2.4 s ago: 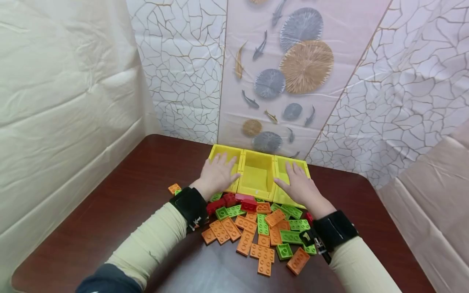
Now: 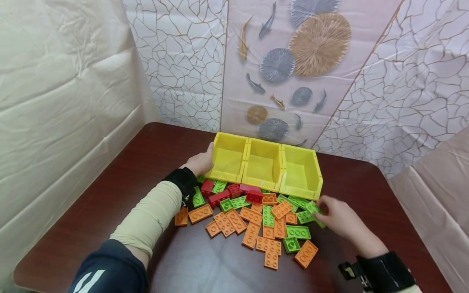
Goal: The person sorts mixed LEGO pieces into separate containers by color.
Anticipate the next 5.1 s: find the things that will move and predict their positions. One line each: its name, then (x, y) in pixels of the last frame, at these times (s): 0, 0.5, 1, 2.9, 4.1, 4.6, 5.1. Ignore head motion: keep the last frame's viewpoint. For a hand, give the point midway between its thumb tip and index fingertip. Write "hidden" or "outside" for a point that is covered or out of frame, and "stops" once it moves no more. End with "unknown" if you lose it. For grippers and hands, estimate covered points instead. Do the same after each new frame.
flat green LEGO plate: (315, 213) (294, 177) (289, 183) (293, 185) hidden hidden hidden
flat green LEGO plate: (306, 216) (306, 216) (306, 216) (309, 208) (290, 183) stops
right hand: (316, 211) (298, 179) (291, 181) (309, 210) (292, 181) (296, 179) (307, 204)

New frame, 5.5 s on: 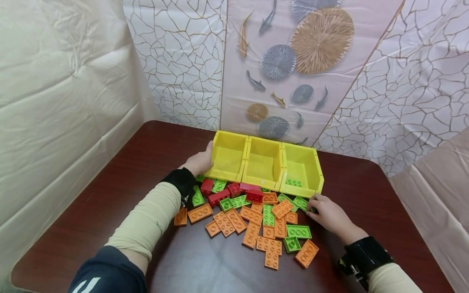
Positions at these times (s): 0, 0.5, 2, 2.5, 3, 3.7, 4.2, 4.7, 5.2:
flat green LEGO plate: (302, 203) (306, 195) (291, 180) (292, 180) (292, 180) (292, 180) hidden hidden hidden
flat green LEGO plate: (298, 232) (298, 232) (298, 232) (298, 232) (300, 231) (304, 181) (293, 172) (291, 179) (293, 179)
right hand: (311, 213) (317, 201) (298, 180) (299, 213) (300, 228) (305, 180) (296, 172) (293, 172) (298, 183)

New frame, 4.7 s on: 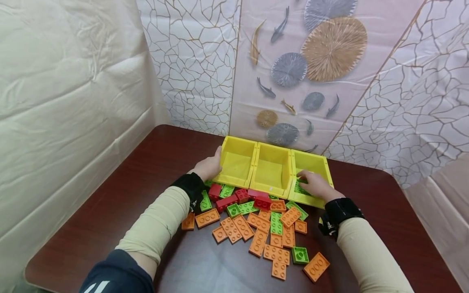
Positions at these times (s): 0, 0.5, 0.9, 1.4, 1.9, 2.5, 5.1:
flat green LEGO plate: (298, 210) (298, 210) (295, 206) (297, 208) (310, 209) (305, 173) (303, 179)
right hand: (302, 179) (308, 191) (305, 214) (303, 215) (316, 213) (315, 177) (302, 256)

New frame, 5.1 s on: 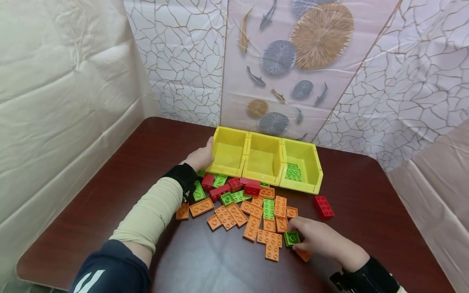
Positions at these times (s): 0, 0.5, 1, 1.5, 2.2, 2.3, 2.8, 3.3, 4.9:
square green LEGO brick: (292, 238) (316, 200) (310, 173) (305, 179) stops
flat green LEGO plate: (269, 209) (269, 209) (269, 209) (269, 209) (269, 209) (269, 209) (267, 208) (266, 207) (291, 166)
right hand: (294, 240) (316, 203) (314, 176) (312, 181) (291, 187) (280, 196) (271, 210) (271, 205) (294, 160)

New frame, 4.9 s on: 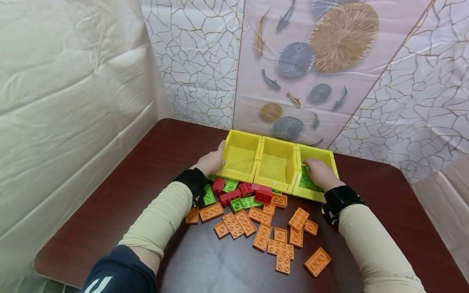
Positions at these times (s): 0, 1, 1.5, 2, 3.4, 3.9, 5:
small green LEGO piece: (277, 192) (277, 192) (277, 192) hidden (317, 176) hidden (319, 180)
right hand: (309, 166) (336, 169) stops

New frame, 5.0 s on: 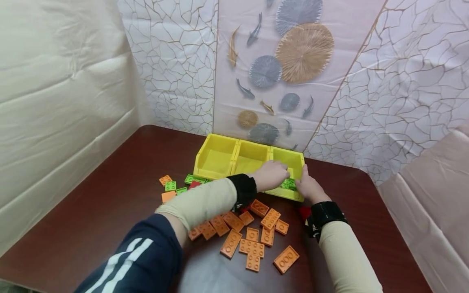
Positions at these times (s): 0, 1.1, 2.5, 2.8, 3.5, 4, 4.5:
square green LEGO brick: hidden (208, 205) (202, 202) (259, 178) (292, 182) hidden hidden
left hand: (287, 178) (216, 206) (216, 202) (267, 179) (301, 167) (299, 173) (299, 171)

